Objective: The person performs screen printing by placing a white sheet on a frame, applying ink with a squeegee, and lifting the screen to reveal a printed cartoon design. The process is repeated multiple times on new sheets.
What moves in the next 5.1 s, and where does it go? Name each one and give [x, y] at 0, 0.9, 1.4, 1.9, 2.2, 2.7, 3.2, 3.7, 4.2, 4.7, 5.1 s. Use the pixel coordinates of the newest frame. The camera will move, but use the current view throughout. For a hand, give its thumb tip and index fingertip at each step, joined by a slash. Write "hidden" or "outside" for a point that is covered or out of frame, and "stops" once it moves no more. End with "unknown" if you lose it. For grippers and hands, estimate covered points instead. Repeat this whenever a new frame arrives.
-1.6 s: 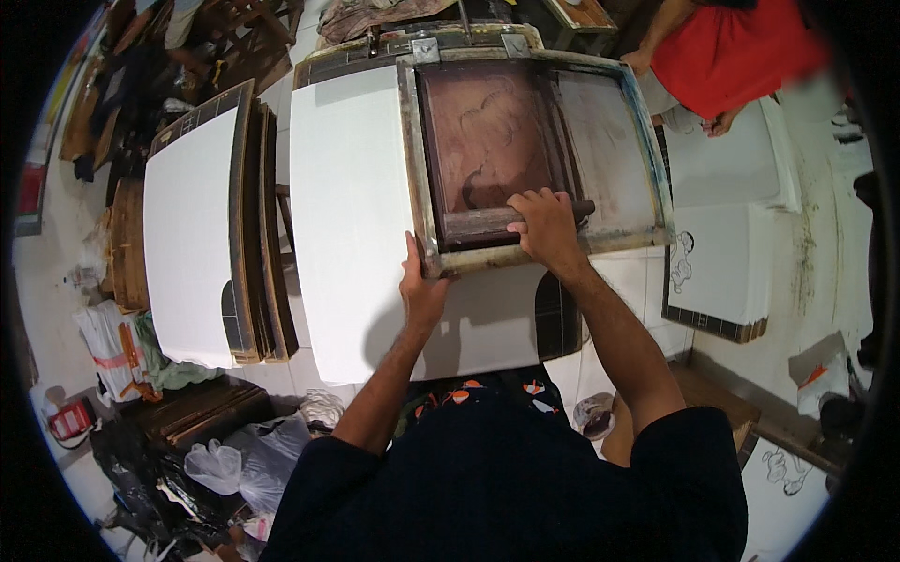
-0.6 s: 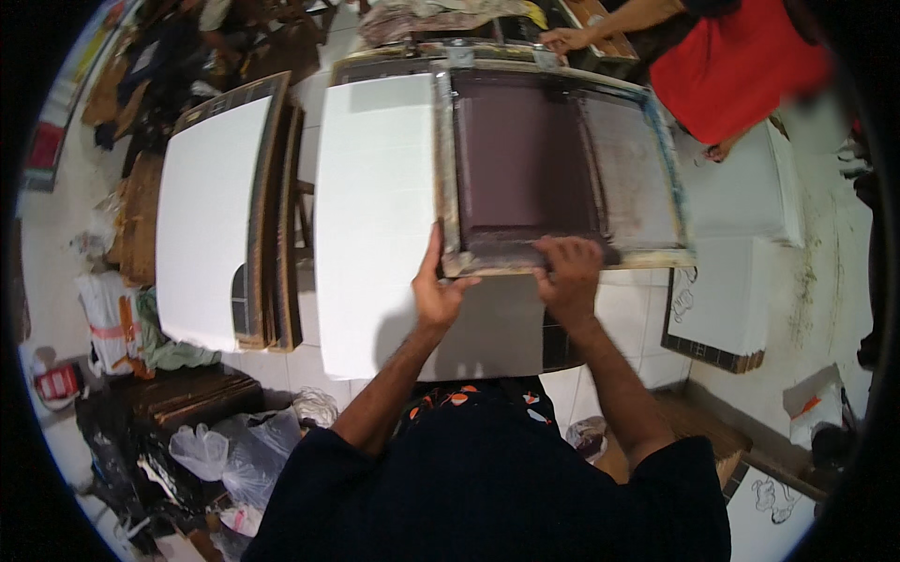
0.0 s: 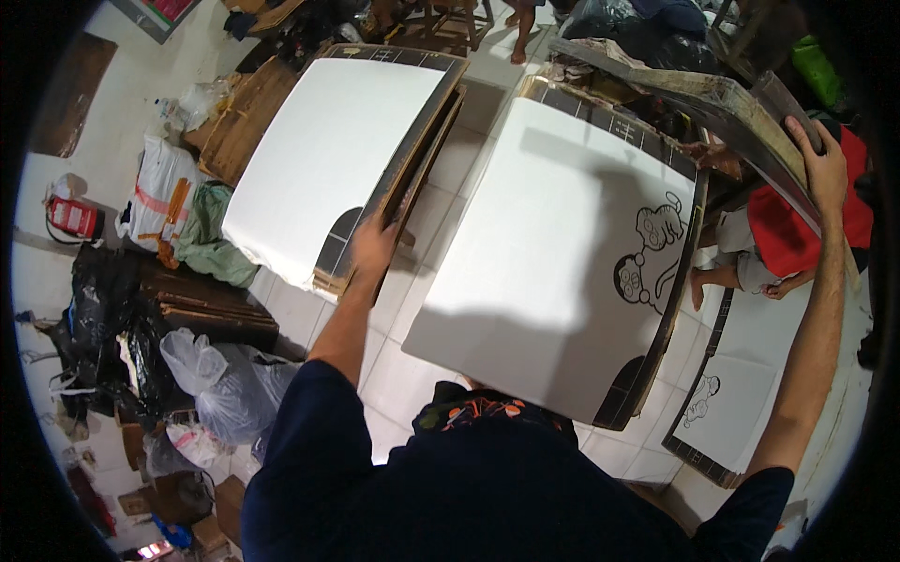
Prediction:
hinged wooden screen printing frame: [717, 119] [746, 110] [754, 122] [750, 142] [752, 146] [722, 214] [655, 250] [649, 255] stops
wooden squeegee: [787, 112] [784, 71] hidden hidden hidden [736, 204] [629, 287] [643, 241] [644, 210] [647, 195] [619, 309]
board with white sheet: [345, 162] [422, 197] [515, 265] [553, 257] stops
left hand: [396, 228]/[382, 211] [534, 305]/[535, 282] [401, 309]/[373, 313] [448, 294]/[411, 288] [446, 287]/[403, 276] [597, 233]/[606, 215] [559, 308]/[536, 276] [556, 329]/[550, 275] [550, 337]/[545, 281] [555, 329]/[546, 278] [554, 321]/[551, 271]
right hand: [789, 125]/[815, 121] [786, 85]/[808, 81] [783, 81]/[799, 98] [782, 60]/[798, 85] [781, 51]/[797, 74] [714, 211]/[746, 198] [616, 290]/[629, 280] [633, 243]/[643, 238] [643, 214]/[644, 197] [642, 206]/[645, 188] [616, 326]/[622, 304]

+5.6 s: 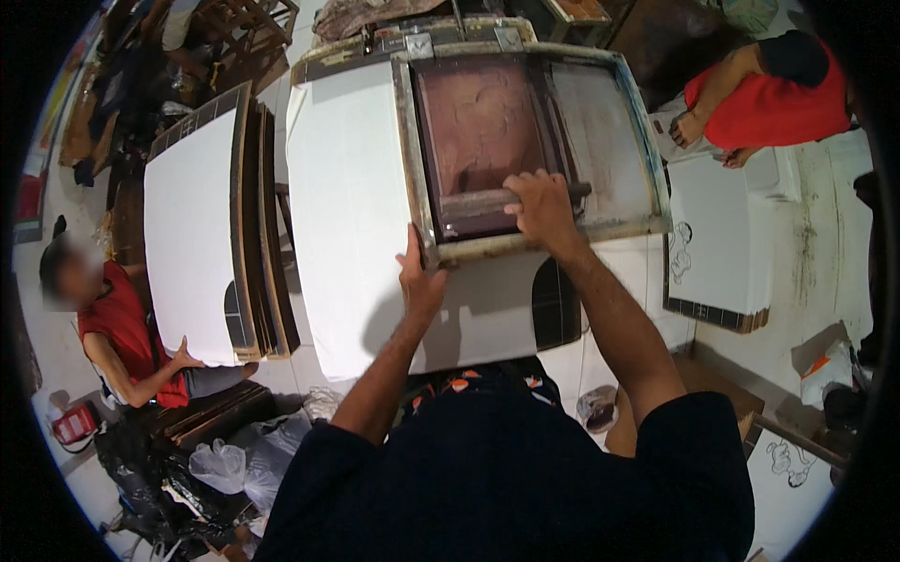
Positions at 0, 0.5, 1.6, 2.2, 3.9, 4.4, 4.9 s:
hinged wooden screen printing frame: [529, 152] [529, 147] [565, 57] outside hidden hidden outside
wooden squeegee: [515, 198] [486, 89] [551, 53] outside hidden hidden hidden
left hand: [446, 267]/[406, 226] [448, 276]/[407, 235] [430, 160]/[321, 96] [310, 340]/[302, 334] [367, 239]/[381, 240] [361, 235]/[375, 235] [310, 267]/[311, 260]
right hand: [511, 207]/[511, 195] [488, 100]/[482, 84] [515, 82]/[578, 50] outside unknown

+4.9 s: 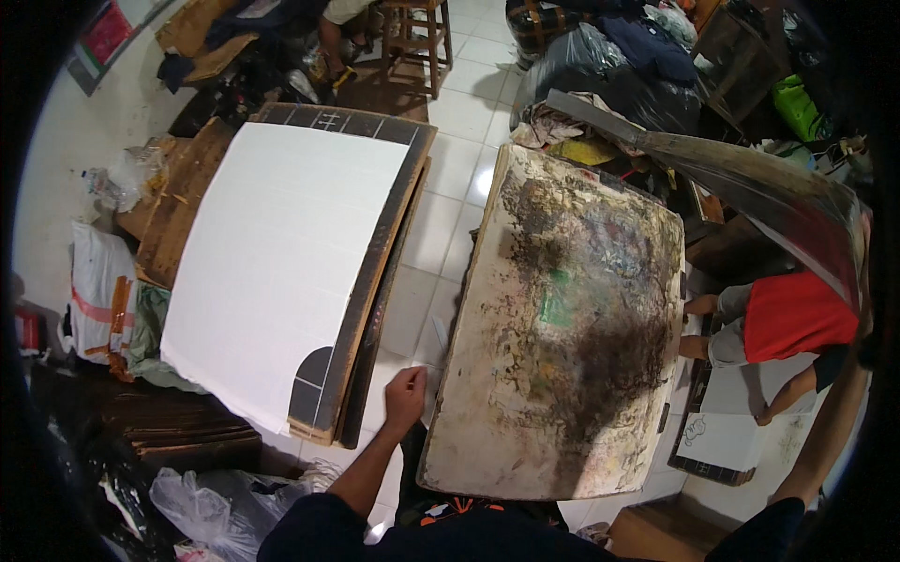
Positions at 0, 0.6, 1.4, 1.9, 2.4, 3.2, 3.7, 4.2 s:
hinged wooden screen printing frame: [766, 204] [780, 185] [790, 201] [791, 223] [790, 234] [723, 328] [647, 329] [639, 337]
wooden squeegee: hidden [821, 146] hidden hidden hidden [739, 369] [627, 392] [643, 248]
board with white sheet: [288, 260] [286, 280] [497, 382] [541, 365] [545, 354] [534, 361] stops
left hand: [421, 374]/[421, 366] [339, 396]/[354, 364] [396, 463]/[361, 456] [421, 414]/[376, 413] [436, 409]/[380, 401] [643, 367]/[642, 347] [554, 416]/[529, 394] [553, 439]/[541, 393]
right hand: [857, 211]/[858, 198] [829, 164]/[829, 147] [842, 164]/[837, 159] [844, 187]/[837, 174] [844, 139]/[837, 150] [715, 371]/[743, 354] [616, 393]/[628, 380] [636, 254]/[645, 243]

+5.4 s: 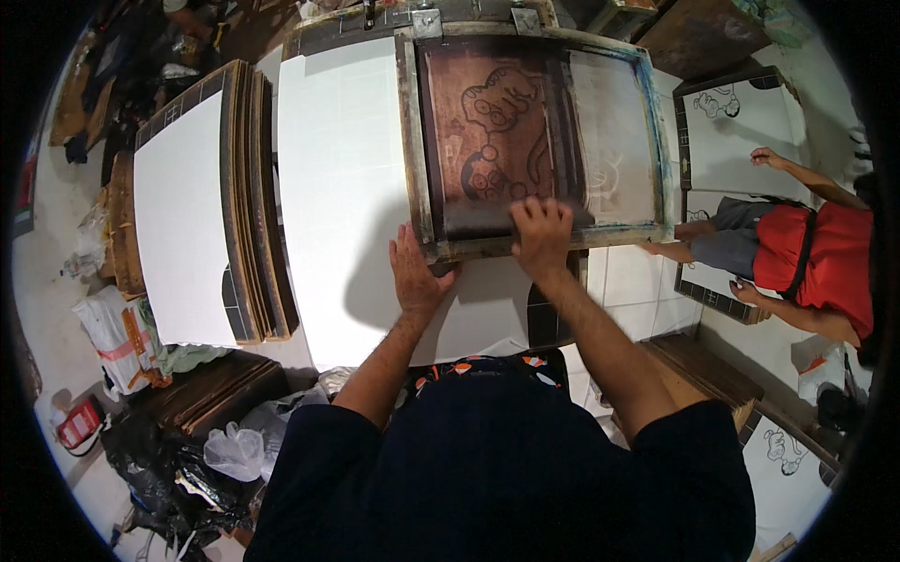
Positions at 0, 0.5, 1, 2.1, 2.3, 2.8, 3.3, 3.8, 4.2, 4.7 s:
hinged wooden screen printing frame: [534, 143] [538, 137] [535, 136] [551, 55] outside outside outside outside outside outside
wooden squeegee: [517, 219] [520, 218] [520, 179] [574, 114] outside hidden hidden hidden hidden hidden
board with white sheet: [186, 211] [186, 211] [186, 211] [186, 211] [186, 211] [193, 238] [256, 244] [337, 233] [387, 206] [414, 197]
left hand: [457, 265]/[410, 226] [446, 254]/[403, 219] [445, 263]/[402, 224] [430, 193]/[309, 125] [276, 207]/[248, 192] [259, 309]/[250, 282] [406, 288]/[401, 251] [277, 351]/[283, 358] [302, 308]/[294, 315] [324, 301]/[295, 304]
right hand: [515, 229]/[512, 200] [521, 225]/[517, 202] [516, 184]/[514, 161] [567, 110]/[628, 76] unknown

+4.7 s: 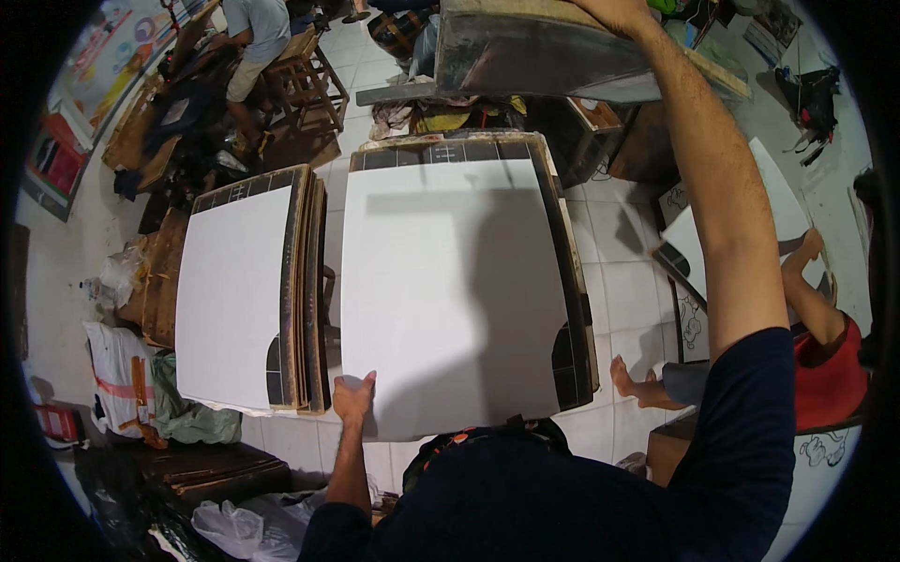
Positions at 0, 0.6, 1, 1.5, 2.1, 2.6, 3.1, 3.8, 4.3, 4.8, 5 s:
hinged wooden screen printing frame: [570, 53] [590, 100] [558, 227] [539, 242] stops
wooden squeegee: [565, 22] [563, 46] [543, 282] [527, 223] [508, 215] [520, 258] [517, 175] [537, 278] [532, 289] [506, 178] [515, 215]
board with white sheet: [461, 288] [441, 283] stops
left hand: [376, 373]/[341, 378] [404, 318]/[365, 308] [436, 298]/[470, 300] [482, 353]/[450, 312] [478, 360]/[447, 319] [472, 358]/[445, 318] [468, 365]/[439, 323] [469, 350]/[444, 311] [476, 352]/[451, 311] [475, 364]/[446, 322] [477, 366]/[446, 323]
right hand: outside [547, 62]/[583, 40] [527, 291]/[538, 271] [524, 235]/[525, 221] [507, 223]/[503, 212] [521, 257]/[516, 254] [520, 177]/[517, 173] [541, 277]/[538, 267] [536, 296]/[529, 279] [505, 188]/[505, 175] [513, 217]/[513, 204]

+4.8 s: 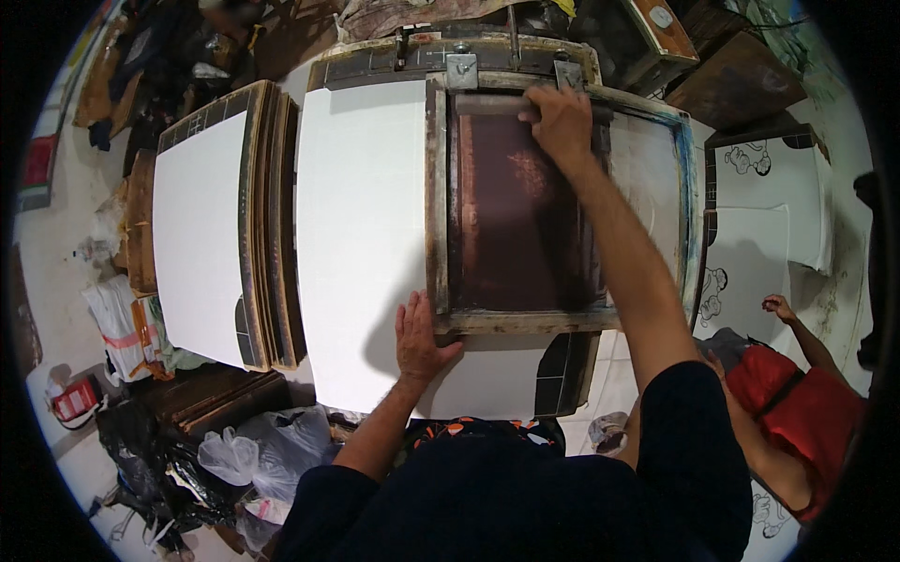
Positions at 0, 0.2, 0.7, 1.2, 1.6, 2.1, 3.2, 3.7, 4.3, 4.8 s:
hinged wooden screen printing frame: [562, 204] [562, 204] [562, 204] [562, 204] [564, 207] [563, 205] [628, 126] [638, 35] outside outside
wooden squeegee: [532, 107] [535, 165] [532, 185] [528, 299] [532, 295] [535, 278] [656, 154] outside hidden hidden
board with white sheet: [204, 232] [204, 232] [204, 232] [204, 232] [204, 232] [204, 232] [204, 232] [216, 235] [212, 239] [362, 281]
left hand: [457, 341]/[424, 296] [459, 344]/[424, 298] [457, 338]/[424, 294] [458, 318]/[423, 277] [455, 318]/[421, 277] [459, 326]/[417, 282] [430, 289]/[303, 161] [284, 342]/[268, 326] [262, 340]/[256, 308] [326, 380]/[300, 374]
right hand: [527, 121]/[530, 103] [533, 167]/[535, 151] [533, 190]/[531, 175] [534, 312]/[526, 294] [533, 301]/[531, 282] [533, 278]/[534, 260] [621, 202]/[731, 164] unknown

